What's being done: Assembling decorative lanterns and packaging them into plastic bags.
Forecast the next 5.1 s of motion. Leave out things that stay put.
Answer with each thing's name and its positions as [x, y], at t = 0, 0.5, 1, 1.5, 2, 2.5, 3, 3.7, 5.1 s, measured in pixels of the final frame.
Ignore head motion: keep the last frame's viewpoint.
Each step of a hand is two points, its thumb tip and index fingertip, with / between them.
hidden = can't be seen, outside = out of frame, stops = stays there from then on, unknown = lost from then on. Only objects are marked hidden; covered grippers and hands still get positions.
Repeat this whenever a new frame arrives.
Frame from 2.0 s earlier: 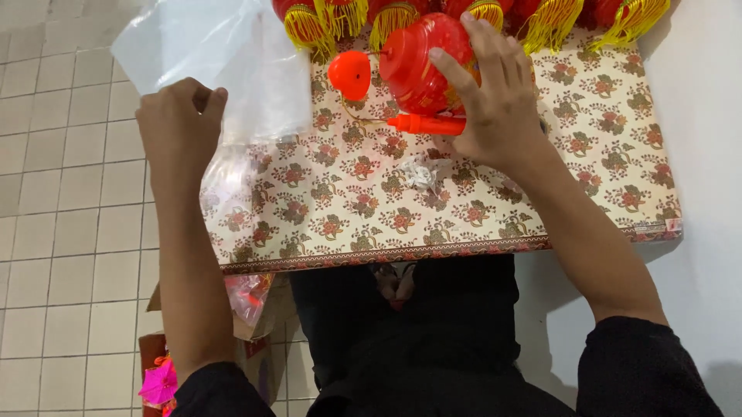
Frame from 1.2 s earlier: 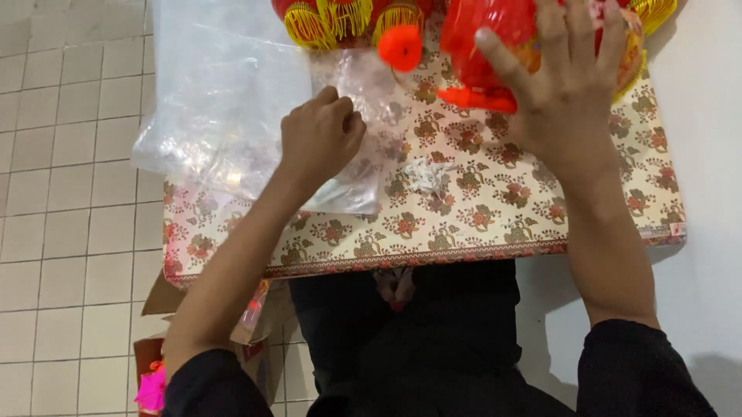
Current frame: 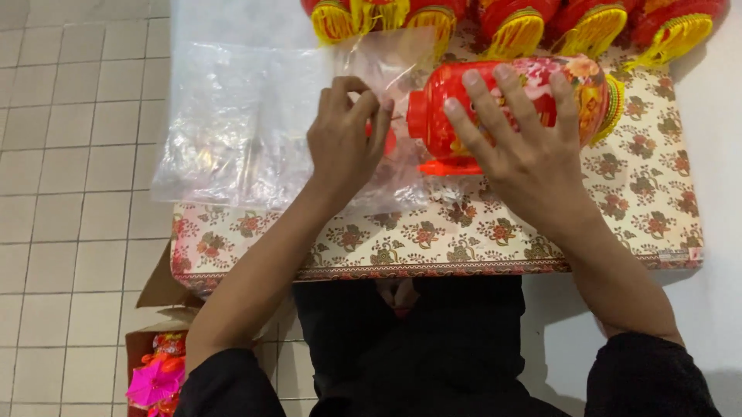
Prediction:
red lantern with handle and yellow tassel: [512, 108] [497, 115] [464, 118] [456, 117] [411, 122] [381, 124] [368, 122] [344, 120] [339, 139]
clear plastic bag: [296, 127] [319, 132] [327, 141] [325, 140] [323, 136] [321, 133] [324, 131] [346, 156] [371, 152]
left hand: [388, 100]/[378, 114] [391, 109]/[392, 122] [434, 148]/[415, 85] [427, 140]/[414, 84] [416, 126]/[426, 107] [419, 160]/[416, 126] [411, 201]/[417, 188] [439, 238]/[439, 241] [353, 206]/[350, 199]
right hand: [486, 134]/[456, 97] [467, 151]/[455, 94] [447, 150]/[436, 108] [491, 164]/[511, 53] [448, 166]/[477, 83] [441, 143]/[460, 114] [443, 151]/[451, 112] [393, 154]/[402, 125] [433, 216]/[432, 181]

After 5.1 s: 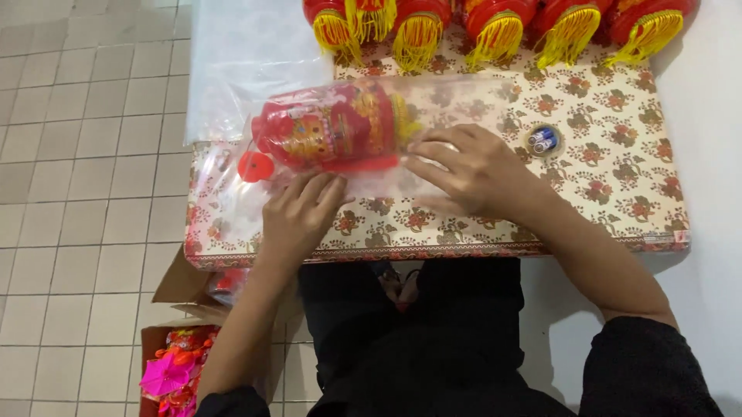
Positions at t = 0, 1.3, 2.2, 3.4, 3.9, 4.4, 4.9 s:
red lantern with handle and yellow tassel: [330, 127] [345, 113] [346, 118] [345, 125] [353, 131] [345, 68] [419, 79]
clear plastic bag: [359, 139] [356, 121] [346, 127] [359, 127] [359, 133] [340, 79] [416, 85]
left hand: [344, 190]/[342, 182] [304, 170]/[301, 160] [279, 111]/[301, 78] [314, 86]/[286, 122] [374, 116]/[352, 97] [291, 35]/[297, 56] [361, 49]/[349, 38]
right hand: [416, 195]/[414, 164] [393, 170]/[390, 131] [375, 102]/[381, 96] [366, 99]/[349, 68] [366, 105]/[360, 91] [545, 36]/[556, 31] [475, 93]/[453, 11]

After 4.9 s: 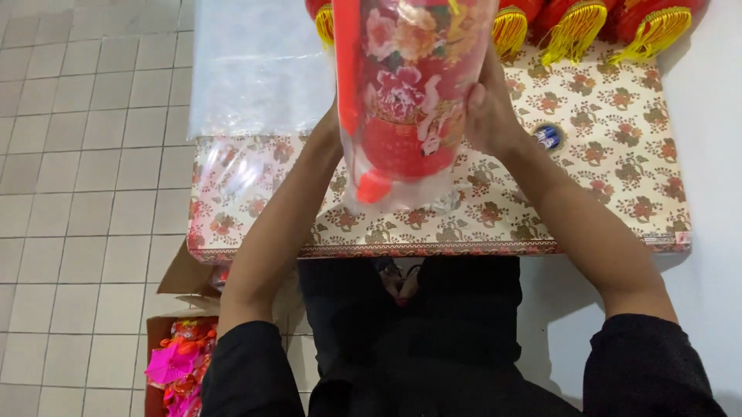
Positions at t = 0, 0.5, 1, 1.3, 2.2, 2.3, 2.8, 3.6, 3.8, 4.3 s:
red lantern with handle and yellow tassel: [415, 81] [426, 71] [417, 73] [418, 87] [422, 102] [424, 105] [433, 112] [432, 95] [435, 85] [441, 77]
clear plastic bag: [412, 87] [426, 74] [418, 64] [424, 70] [432, 76] [433, 78] [433, 90] [425, 75] [425, 69] [440, 69]
left hand: [357, 50]/[346, 38] [332, 40]/[377, 18] [395, 98]/outside [403, 122]/[387, 27] [405, 58]/[414, 64] [403, 59]/[388, 28] [408, 61]/[401, 47] [437, 126]/[380, 38] [407, 106]/[399, 64] [426, 107]/[409, 37]
right hand: [470, 96]/[449, 13] [465, 104]/[479, 9] [440, 141]/[497, 4] [436, 161]/[445, 31] [469, 42]/[493, 8] [466, 44]/outside [467, 32]/[471, 57] [501, 99]/[485, 17] [493, 74]/[459, 56] [460, 99]/[471, 13]

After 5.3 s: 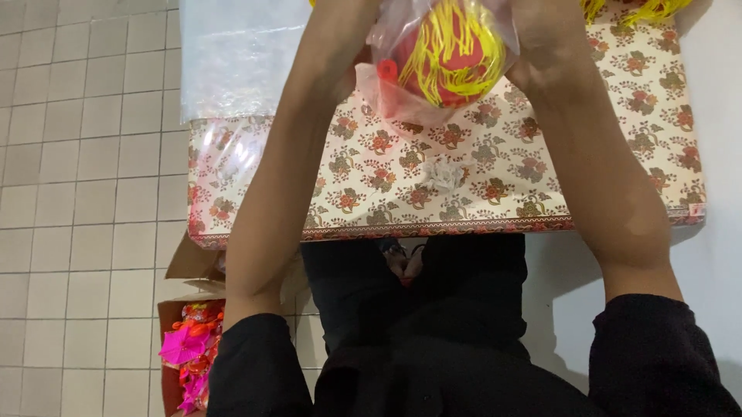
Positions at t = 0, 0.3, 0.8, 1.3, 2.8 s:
red lantern with handle and yellow tassel: [441, 58] [438, 55] [451, 42] [468, 40] [412, 55]
clear plastic bag: [435, 56] [435, 55] [447, 45] [468, 42] [415, 65]
left hand: outside outside outside [453, 101]/outside [360, 30]/outside
right hand: outside outside [511, 59]/[512, 21] [472, 61]/outside [469, 18]/outside

